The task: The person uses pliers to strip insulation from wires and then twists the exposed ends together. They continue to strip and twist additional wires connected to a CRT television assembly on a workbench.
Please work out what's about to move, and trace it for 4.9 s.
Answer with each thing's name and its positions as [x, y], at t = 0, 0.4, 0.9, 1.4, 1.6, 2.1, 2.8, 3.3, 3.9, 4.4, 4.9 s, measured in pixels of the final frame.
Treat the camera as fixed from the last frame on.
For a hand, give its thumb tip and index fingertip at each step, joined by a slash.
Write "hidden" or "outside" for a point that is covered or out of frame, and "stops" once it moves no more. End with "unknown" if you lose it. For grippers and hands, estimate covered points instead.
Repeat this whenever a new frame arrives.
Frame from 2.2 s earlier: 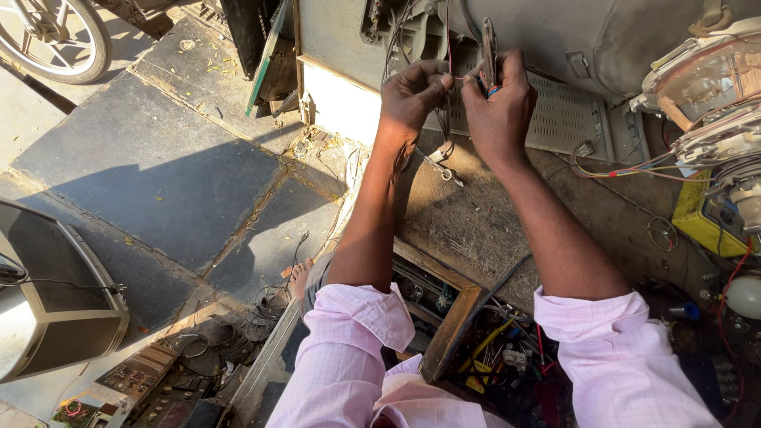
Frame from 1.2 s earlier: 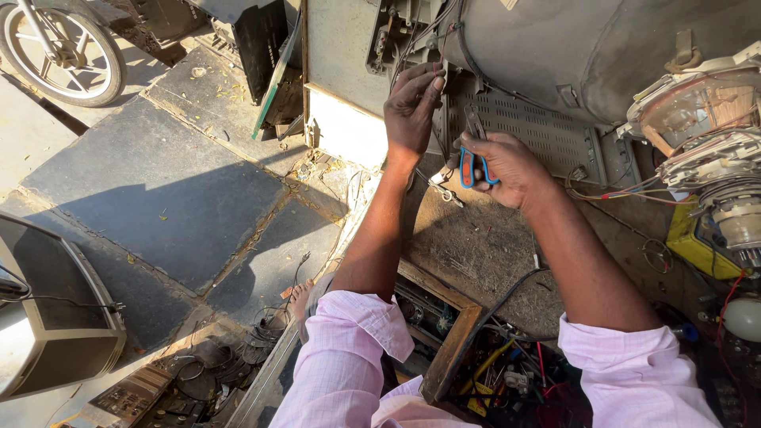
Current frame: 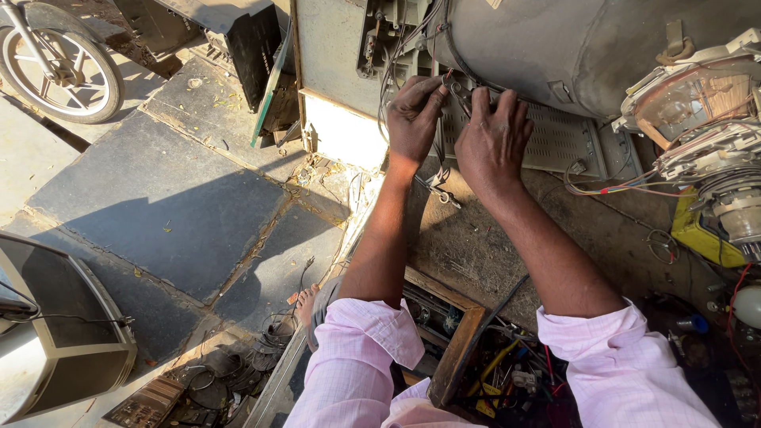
pliers with blue and orange handles: [465, 100] [465, 85] [496, 50] [514, 33] [519, 33] [518, 71] [523, 113] [554, 55] [569, 22] [554, 30] [552, 24]
thin red and black wires: [442, 74] [443, 54] [478, 16] outside outside [481, 30] [478, 12] outside outside outside outside
left hand: [444, 88]/[449, 80] [447, 70]/[447, 63] [507, 60]/[477, 42] [527, 35]/[494, 24] [530, 39]/[498, 29] [467, 48]/[478, 30] [462, 40]/[471, 25] [520, 23]/[529, 4] [540, 13]/outside [538, 9]/outside [541, 1]/outside
right hand: [474, 125]/[482, 98] [474, 115]/[484, 83] [508, 77]/[515, 60] [525, 60]/[530, 57] [528, 62]/[534, 59] [508, 64]/[499, 78] [509, 125]/[505, 120] [546, 90]/[553, 63] [567, 55]/[581, 14] [563, 58]/[567, 40] [552, 59]/[565, 37]

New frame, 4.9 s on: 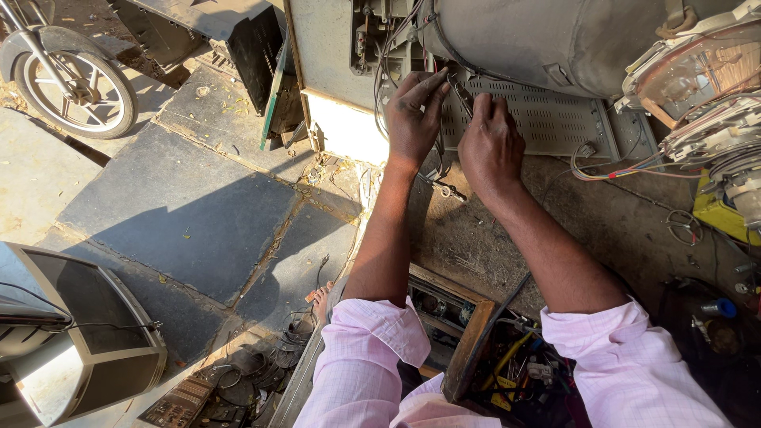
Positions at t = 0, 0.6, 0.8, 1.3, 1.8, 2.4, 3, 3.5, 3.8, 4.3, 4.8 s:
pliers with blue and orange handles: [463, 101] [459, 91] [450, 87] [447, 77] [478, 120] [560, 395] [534, 397] stops
thin red and black wires: [442, 69] [432, 61] [420, 55] [422, 52] [422, 58] hidden hidden [407, 93] [407, 93] [407, 93] [437, 103]
left hand: [446, 84]/[447, 68] [464, 104]/[436, 63] [456, 92]/[425, 74] [450, 83]/[419, 72] [426, 61]/[421, 59] [401, 89]/[398, 112] [392, 188]/[379, 176] [396, 153]/[387, 139] [412, 117]/[398, 104] [419, 129]/[411, 117] [454, 125]/[443, 109]
right hand: [475, 124]/[482, 106] [470, 114]/[478, 102] [464, 107]/[472, 100] [462, 98]/[470, 96] [472, 139]/[481, 144] [559, 414]/[571, 380] [600, 378]/[609, 370] [604, 365]/[610, 354] [575, 263]/[581, 250] unknown

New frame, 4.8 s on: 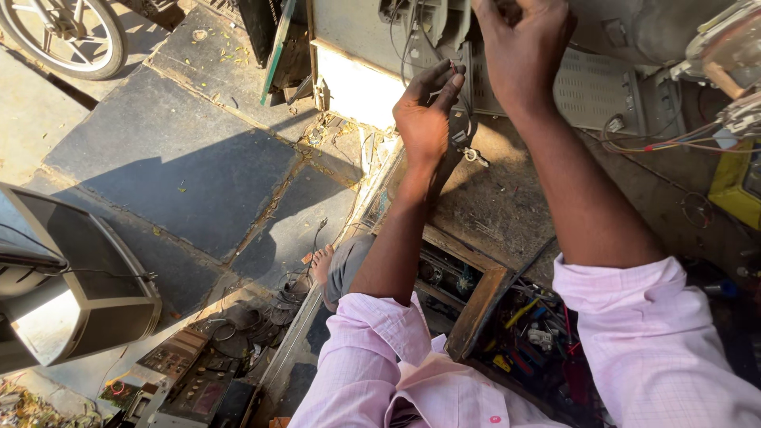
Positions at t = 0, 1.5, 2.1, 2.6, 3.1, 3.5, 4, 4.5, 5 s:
thin red and black wires: [442, 53] [504, 39] [507, 38] [508, 43] [508, 45] [509, 50] [510, 52] [514, 53] [516, 50]
left hand: [458, 82]/[448, 63] [496, 62]/[498, 55] [498, 63]/[499, 61] [496, 72]/[493, 55] [493, 67]/[497, 64] [493, 67]/[496, 59] [494, 68]/[495, 58] [499, 66]/[493, 61] [499, 63]/[492, 59]

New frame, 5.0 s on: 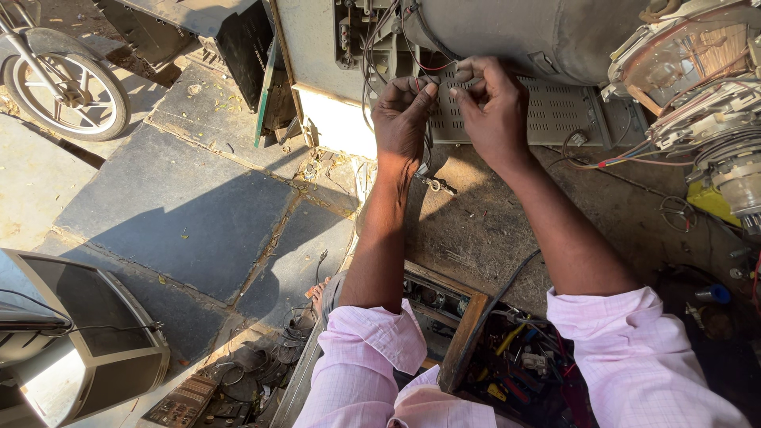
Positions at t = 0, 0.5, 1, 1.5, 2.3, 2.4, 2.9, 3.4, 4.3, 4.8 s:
right hand: [453, 90]/[459, 70] [456, 84]/[452, 81] [448, 91]/[452, 85] [453, 90]/[454, 80] [451, 93]/[456, 80] [449, 95]/[454, 84] [454, 90]/[455, 98] [448, 97]/[453, 90] [457, 94]/[459, 89] [452, 98]/[453, 100]

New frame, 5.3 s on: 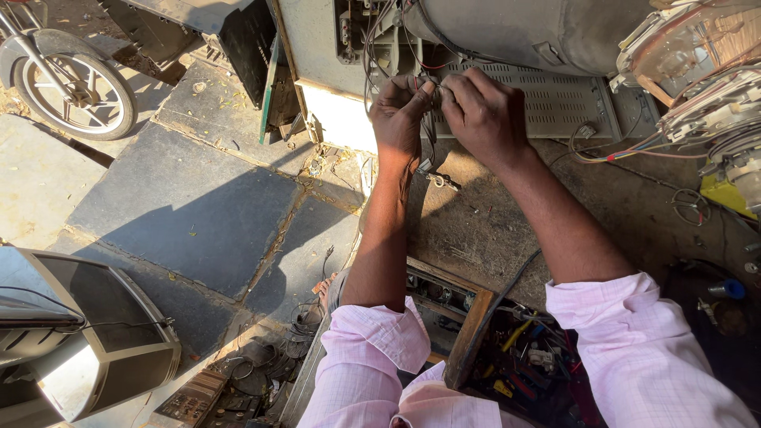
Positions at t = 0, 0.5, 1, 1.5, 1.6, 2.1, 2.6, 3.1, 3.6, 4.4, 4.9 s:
left hand: [427, 86]/[420, 84] [429, 86]/[422, 85] [427, 86]/[421, 85] [428, 86]/[421, 86] [427, 88]/[420, 87] [426, 89]/[420, 90] [424, 90]/[421, 85] [431, 95]/[436, 81] [437, 94]/[440, 78] [435, 98]/[443, 80] [443, 95]/[445, 77]
right hand: [446, 88]/[449, 84] [447, 87]/[447, 92] [443, 94]/[448, 87] [450, 88]/[454, 87] [446, 91]/[453, 86] [456, 80]/[456, 67] [447, 78]/[446, 81] [452, 82]/[449, 92] stops

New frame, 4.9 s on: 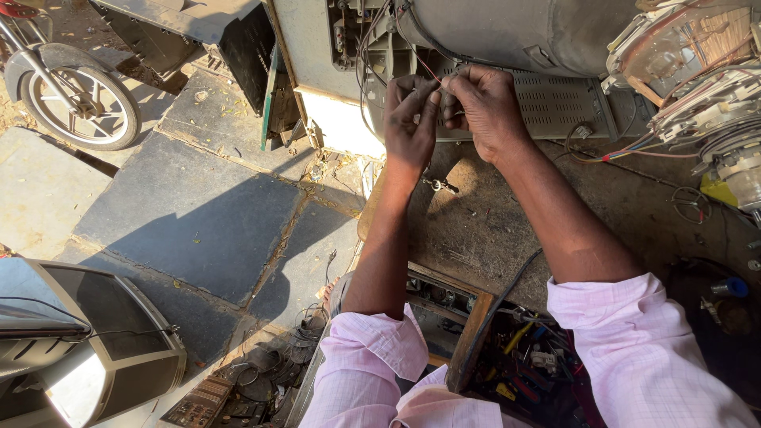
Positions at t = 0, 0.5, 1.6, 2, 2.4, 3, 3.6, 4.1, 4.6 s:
right hand: [446, 80]/[445, 92] [444, 83]/[446, 94] [445, 91]/[448, 87] [451, 84]/[452, 90] [444, 93]/[448, 83] [451, 86]/[453, 82] [439, 90]/[444, 88] [444, 96]/[447, 84] [449, 94]/[453, 88]

